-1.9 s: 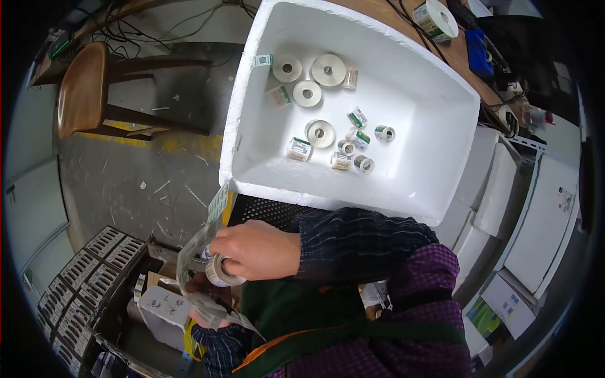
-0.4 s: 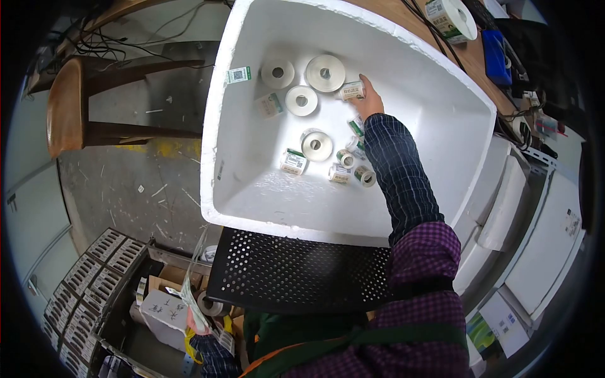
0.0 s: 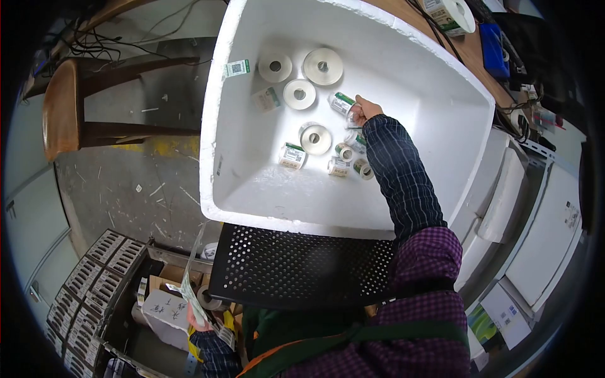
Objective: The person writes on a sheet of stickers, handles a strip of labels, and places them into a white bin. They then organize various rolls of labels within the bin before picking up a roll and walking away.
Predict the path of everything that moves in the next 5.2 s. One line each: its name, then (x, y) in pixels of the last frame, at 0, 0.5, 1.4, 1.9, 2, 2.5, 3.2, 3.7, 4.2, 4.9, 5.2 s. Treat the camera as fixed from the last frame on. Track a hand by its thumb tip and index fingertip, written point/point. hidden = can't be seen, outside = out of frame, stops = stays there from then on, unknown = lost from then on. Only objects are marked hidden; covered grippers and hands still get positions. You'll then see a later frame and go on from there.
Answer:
sticker sheet and label strips: (191, 291) (195, 293) (200, 291) (206, 295) (208, 295) (210, 295) (212, 300) (214, 304) (204, 309) (191, 334) (190, 335)
white and green label roll: (211, 301) hidden hidden hidden hidden (232, 303) (232, 302) (234, 303) (223, 304) (202, 321) (194, 328)
thick green-edged label roll: (267, 99) (267, 99) (267, 99) (265, 99) (266, 106) (279, 125) (288, 134) (274, 135) (273, 142) stops
left hand: (187, 301)/(192, 287) (191, 303)/(197, 289) (197, 298)/(202, 286) (202, 303)/(206, 289) (203, 303)/(206, 290) (206, 301)/(209, 288) (208, 302)/(212, 289) (213, 306)/(217, 292) (200, 309)/(203, 298) (177, 323)/(177, 314) (172, 320)/(173, 314)
right hand: (354, 97)/(354, 107) (358, 98)/(356, 103) (358, 99)/(365, 95) (276, 112)/(263, 91) (273, 113)/(263, 89) (282, 142)/(284, 113) (288, 153)/(293, 123) (274, 148)/(273, 125) (284, 152)/(278, 137) (197, 324)/(175, 322) (202, 335)/(194, 326)

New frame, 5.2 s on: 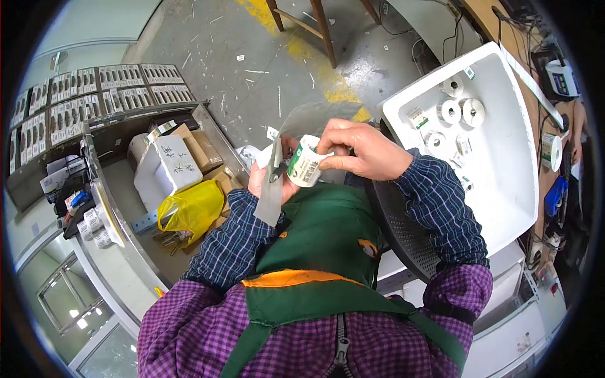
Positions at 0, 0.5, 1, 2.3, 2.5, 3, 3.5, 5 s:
sticker sheet and label strips: (272, 170) (271, 167) (270, 167) (271, 175) (272, 175) (275, 174) (279, 163) (282, 198)
white and green label roll: (306, 162) (301, 154) (299, 151) (298, 162) (300, 162) (301, 161) (301, 160) (300, 194)
left hand: (273, 141)/(286, 137) (268, 141)/(275, 136) (268, 143)/(276, 137) (273, 149)/(284, 145) (275, 149)/(284, 146) (275, 149)/(284, 144) (302, 164)/(296, 136) (294, 170)/(303, 165)
right hand: (328, 169)/(325, 157) (306, 140)/(316, 151) (311, 139)/(307, 136) (303, 145)/(300, 143) (303, 147)/(300, 144) (306, 146)/(304, 145) (327, 130)/(323, 127) (467, 186)/(471, 184)

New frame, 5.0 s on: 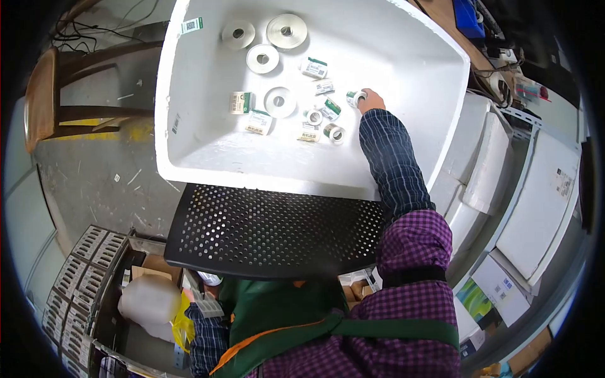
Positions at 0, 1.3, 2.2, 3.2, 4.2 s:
left hand: (186, 268)/(191, 255) (193, 270)/(198, 259) (190, 271)/(198, 260) (194, 271)/(202, 261) (191, 273)/(196, 264)
right hand: (361, 98)/(364, 90) (366, 97)/(368, 98) (336, 111)/(342, 107) (331, 111)/(335, 91) (330, 111)/(339, 93)

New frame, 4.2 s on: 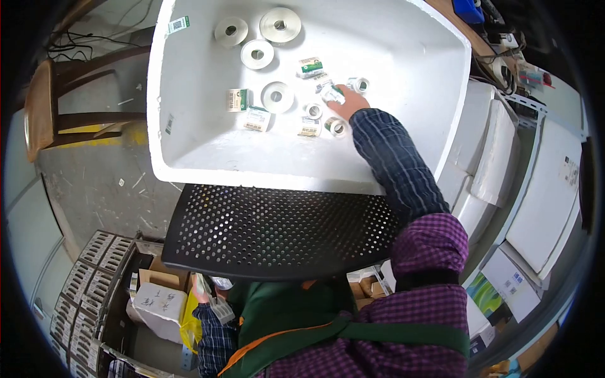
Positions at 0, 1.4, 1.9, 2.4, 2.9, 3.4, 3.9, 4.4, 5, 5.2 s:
sticker sheet and label strips: (214, 301) (180, 299) (174, 288) (193, 295) (199, 300) (200, 299) stops
white and green label roll: (222, 283) (210, 318) (196, 305) (208, 295) (211, 293) (213, 292) stops
medium green-edged label roll: (310, 68) (310, 68) (310, 68) (310, 68) (319, 72) (317, 67) (302, 45) stops
small label roll: (332, 94) hidden (177, 274) hidden hidden hidden hidden hidden hidden hidden
small label roll: (313, 111) (313, 111) (313, 111) (313, 111) (313, 111) (313, 111) (313, 111) (316, 104) (318, 103) (324, 89)
left hand: (195, 275)/(200, 265) (171, 297)/(177, 285) (174, 293)/(181, 282) (182, 286)/(189, 274) (179, 282)/(186, 271) (184, 282)/(192, 270) (182, 281)/(190, 271) (185, 278)/(194, 267) (187, 276)/(195, 266) (188, 274)/(198, 263)
right hand: (330, 104)/(338, 86) (177, 308)/(146, 270) (294, 140)/(291, 132) (322, 96)/(330, 97) (320, 85)/(325, 94) (322, 84)/(326, 94) (334, 70)/(329, 78) (322, 101)/(320, 97) (325, 100)/(322, 97) (330, 87)/(332, 84)

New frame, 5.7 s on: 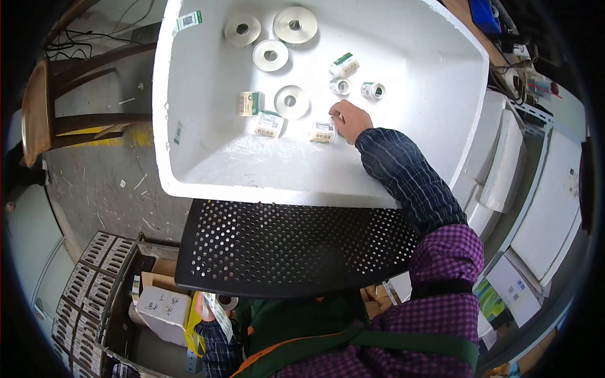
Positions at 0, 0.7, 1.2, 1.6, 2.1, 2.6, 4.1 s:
small label roll: (350, 116) (354, 115) (352, 105) (351, 100) (345, 102) (343, 102) (311, 81)
small label roll: (340, 87) (340, 87) (340, 87) (340, 87) (340, 87) (340, 87) (330, 96)
right hand: (335, 118)/(334, 115) (362, 120)/(360, 110) (356, 113)/(357, 99) (354, 101)/(356, 95) (354, 94)/(355, 99) (345, 98)/(354, 93) (335, 98)/(333, 106)

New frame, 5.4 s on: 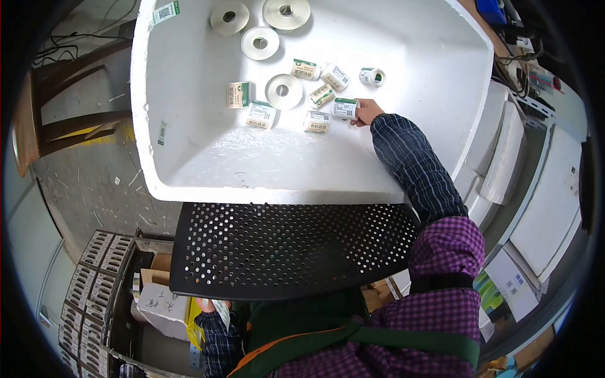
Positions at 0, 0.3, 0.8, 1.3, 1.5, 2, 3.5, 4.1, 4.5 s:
sticker sheet and label strips: (221, 311) (221, 311) (224, 310) (223, 309) (224, 308) (229, 306) (224, 301) (221, 297) (223, 296)
small label roll: (345, 109) (345, 109) (346, 116) (344, 120) (344, 119) hidden hidden (337, 124) hidden
left hand: (193, 279)/(203, 264) (193, 277)/(204, 263) (195, 281)/(204, 267) (197, 281)/(204, 268) (198, 284)/(204, 272) stops
right hand: (352, 106)/(346, 105) (351, 108)/(347, 107) (354, 113)/(354, 117) (352, 121)/(353, 116) (352, 122)/(353, 115) (287, 99)/(289, 89) (302, 74)/(292, 51) (308, 78)/(288, 51) (311, 55)/(278, 60)

